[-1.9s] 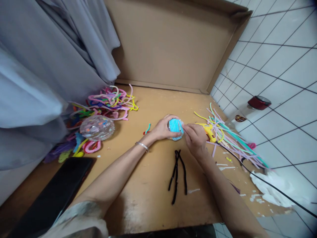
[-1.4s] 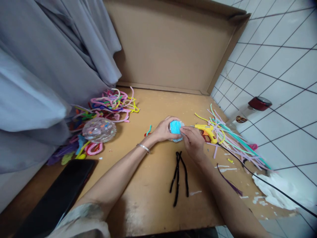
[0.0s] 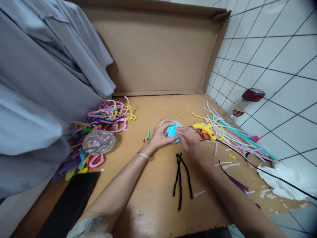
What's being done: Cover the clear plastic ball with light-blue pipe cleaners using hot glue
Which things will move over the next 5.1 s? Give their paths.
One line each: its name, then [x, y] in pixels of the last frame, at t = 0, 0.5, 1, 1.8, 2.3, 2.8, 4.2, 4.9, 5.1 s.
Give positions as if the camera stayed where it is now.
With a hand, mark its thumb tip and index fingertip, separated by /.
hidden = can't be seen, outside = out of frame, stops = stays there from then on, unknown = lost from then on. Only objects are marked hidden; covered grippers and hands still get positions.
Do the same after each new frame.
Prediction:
left hand: [178, 137]/[175, 126] [178, 140]/[176, 124] [179, 144]/[178, 125] stops
right hand: [180, 135]/[174, 132] [179, 135]/[173, 133] [179, 135]/[173, 134] [179, 135]/[173, 134] [178, 136]/[175, 136] [176, 136]/[177, 135] [178, 132]/[177, 122] [178, 128]/[174, 124] [180, 126]/[176, 121]

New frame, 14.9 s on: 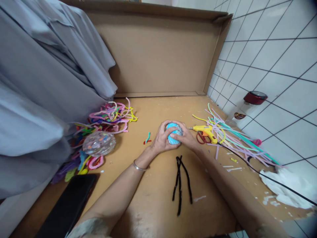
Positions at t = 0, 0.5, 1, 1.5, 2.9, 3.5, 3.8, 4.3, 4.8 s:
right hand: [170, 136]/[171, 122] [170, 136]/[171, 121] [170, 136]/[171, 124] [173, 135]/[172, 122] [174, 135]/[173, 124] [174, 134]/[174, 124] [174, 134]/[175, 124] [174, 134]/[174, 124] [175, 128]/[174, 123]

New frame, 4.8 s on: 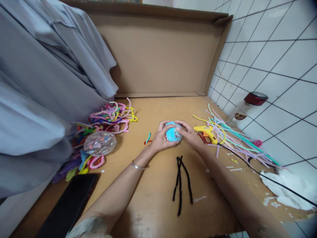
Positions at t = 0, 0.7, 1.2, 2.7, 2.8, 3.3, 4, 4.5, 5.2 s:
folded light-blue pipe cleaner: [84, 157] [84, 157] [84, 157] [84, 157] [84, 157] [84, 157] [84, 157] [74, 156] [60, 155]
left hand: [177, 142]/[175, 127] [178, 143]/[173, 124] [178, 142]/[171, 123] [180, 146]/[173, 125] [179, 145]/[173, 125] [178, 143]/[171, 125] [174, 149]/[169, 131] [85, 158]/[87, 153] [64, 153]/[66, 154]
right hand: [176, 129]/[174, 123] [180, 123]/[174, 121] [179, 124]/[174, 122] [175, 128]/[173, 123] stops

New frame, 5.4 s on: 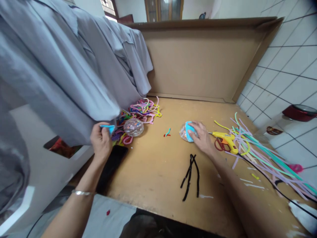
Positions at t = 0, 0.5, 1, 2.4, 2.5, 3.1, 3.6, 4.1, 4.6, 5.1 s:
folded light-blue pipe cleaner: [108, 128] [132, 129] [139, 132] [147, 132] [148, 134] [145, 140] [153, 138] [160, 144] [164, 132] [172, 157]
left hand: [108, 127]/[110, 127] [133, 125]/[136, 125] [140, 127]/[141, 125] [148, 131]/[144, 124] [148, 133]/[147, 127] [151, 142]/[138, 139] [158, 135]/[147, 136] [167, 141]/[161, 140] [164, 130]/[159, 130] [171, 153]/[171, 154]
right hand: [189, 130]/[187, 125] [189, 131]/[187, 124] [189, 130]/[188, 123] [189, 131]/[190, 121] [188, 132]/[190, 123] [188, 132]/[189, 124] [185, 131]/[185, 123] [171, 145]/[169, 151] [183, 132]/[183, 135] [226, 150]/[228, 164]

